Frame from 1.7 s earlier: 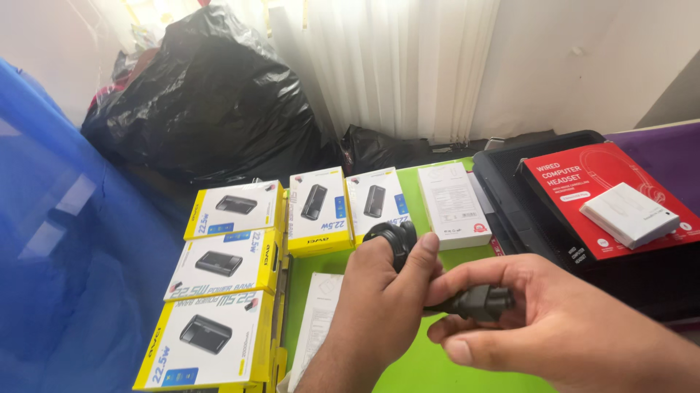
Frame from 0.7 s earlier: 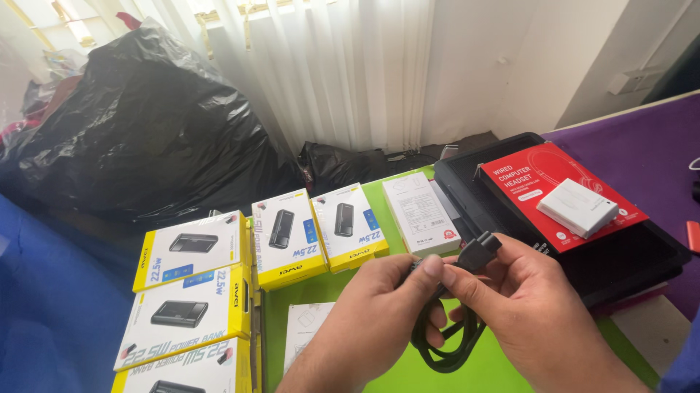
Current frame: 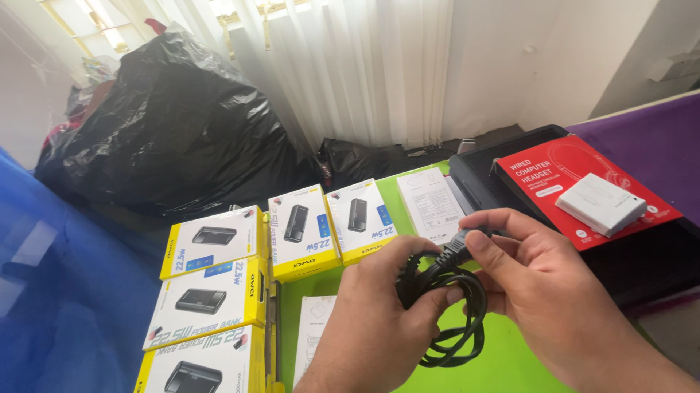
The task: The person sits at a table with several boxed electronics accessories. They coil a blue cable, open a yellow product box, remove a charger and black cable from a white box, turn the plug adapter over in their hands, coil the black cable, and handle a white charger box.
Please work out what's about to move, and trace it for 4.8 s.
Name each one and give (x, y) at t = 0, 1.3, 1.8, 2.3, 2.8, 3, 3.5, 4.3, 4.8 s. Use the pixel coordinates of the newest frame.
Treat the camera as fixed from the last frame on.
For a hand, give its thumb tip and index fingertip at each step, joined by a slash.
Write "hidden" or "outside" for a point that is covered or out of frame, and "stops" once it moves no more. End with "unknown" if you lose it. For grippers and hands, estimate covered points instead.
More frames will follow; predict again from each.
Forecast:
black power cable: (446, 303) (434, 221) (444, 250) (451, 241) (456, 239) (463, 268) (420, 219) (448, 227) (445, 244)
left hand: (455, 290)/(435, 260) (404, 188)/(418, 160) (444, 256)/(430, 208) (432, 208)/(423, 215) (442, 207)/(431, 193) (466, 244)/(459, 200) (397, 201)/(388, 198) (428, 219)/(435, 185) (452, 208)/(448, 187)
right hand: (477, 241)/(464, 233) (495, 204)/(430, 194) (479, 196)/(430, 222) (444, 219)/(435, 209) (463, 209)/(438, 206) (490, 185)/(470, 180) (514, 158)/(510, 141) (438, 223)/(440, 198) (438, 233)/(455, 225)

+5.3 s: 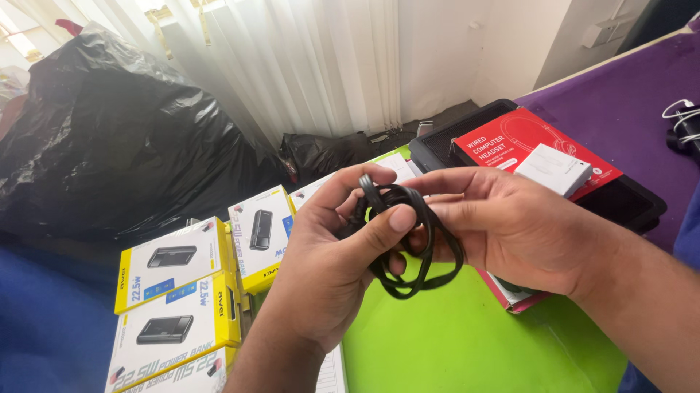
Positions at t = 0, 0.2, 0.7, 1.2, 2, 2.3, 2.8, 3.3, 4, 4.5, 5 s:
black power cable: (411, 237) (408, 241) (407, 242) (413, 252) (418, 280) (398, 263) (415, 269) (430, 263) (428, 295) (428, 292) (424, 298)
white 65W charger box: (331, 371) (331, 371) (331, 371) (331, 371) (331, 371) (331, 371) (331, 371) (331, 371) (315, 344) (323, 341) (320, 348)
left hand: (401, 216)/(391, 176) (402, 215)/(389, 169) (393, 214)/(388, 191) (385, 213)/(387, 215) (417, 254)/(421, 245) (390, 231)/(396, 223) (388, 244)/(404, 220) (428, 254)/(423, 217) (359, 367)/(311, 316) (370, 386)/(321, 319) outside/(327, 329)
right hand: (437, 203)/(402, 192) (437, 216)/(400, 200) (448, 195)/(424, 194) (440, 180)/(441, 173) (433, 161)/(432, 138) (403, 242)/(379, 211) (405, 250)/(396, 221) (443, 216)/(403, 221) (425, 271)/(420, 270) (427, 284)/(429, 272) (421, 293)/(424, 280)

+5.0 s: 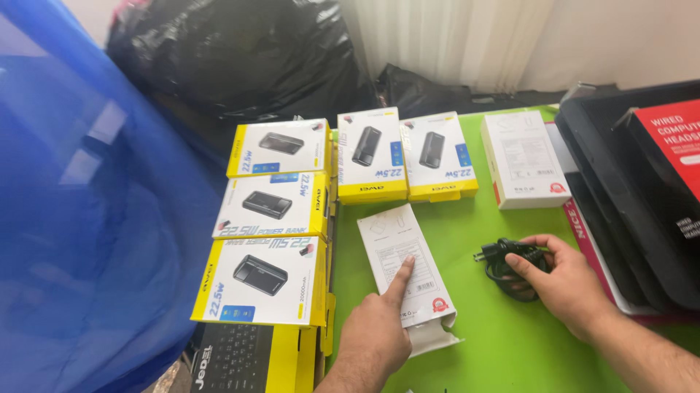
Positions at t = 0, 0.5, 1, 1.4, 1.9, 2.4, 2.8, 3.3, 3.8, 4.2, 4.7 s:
black power cable: (512, 267) (522, 290) (491, 311) (493, 297) (474, 300) (499, 299) (501, 309) (487, 309) (481, 304) hidden hidden
white 65W charger box: (406, 267) (409, 265) (413, 254) (409, 244) (426, 236) (460, 233) (477, 245) (477, 272) (459, 282) (459, 289) (451, 289)
left hand: (393, 327)/(410, 256) (420, 321)/(384, 254) (446, 290)/(390, 240) (439, 301)/(391, 242) (430, 312)/(393, 234) (457, 300)/(436, 227) (463, 312)/(462, 241) (507, 357)/(452, 255) (451, 305)/(433, 272) (422, 318)/(429, 280) (422, 295)/(393, 246)
right hand: (513, 262)/(517, 251) (527, 276)/(520, 272) (499, 275)/(481, 278) (503, 271)/(495, 268) (485, 293)/(481, 273) (520, 287)/(503, 271) (516, 288)/(514, 245) (506, 284)/(502, 270) (490, 322)/(488, 284) (473, 335)/(496, 303) (492, 319)/(482, 290)

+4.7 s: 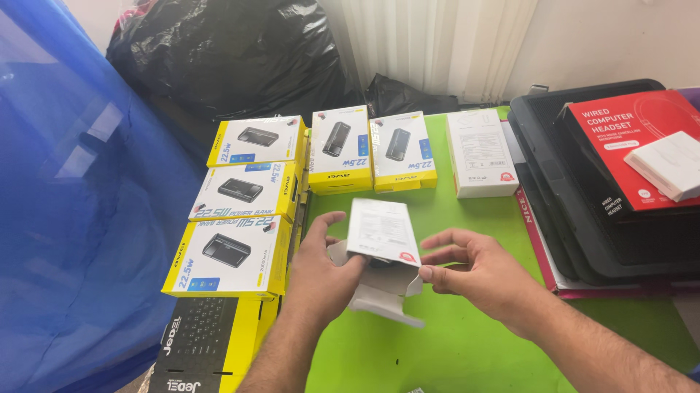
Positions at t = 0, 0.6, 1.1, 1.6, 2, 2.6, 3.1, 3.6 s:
white 65W charger box: (383, 246) (395, 247) (400, 227) (387, 219) (372, 216) (382, 212) (386, 204) (448, 120)
left hand: (363, 255)/(341, 215) (364, 231)/(364, 232) (368, 209)/(355, 211) (350, 208)/(351, 201) (348, 203)/(343, 190) (359, 201)/(351, 195) (383, 209)/(366, 167) (421, 158)/(398, 171)
right hand: (419, 271)/(418, 252) (428, 257)/(424, 238) (425, 200)/(432, 193) (408, 201)/(405, 185) (386, 200)/(392, 186) (395, 207)/(401, 177) (401, 210)/(402, 171) (473, 166)/(467, 154)

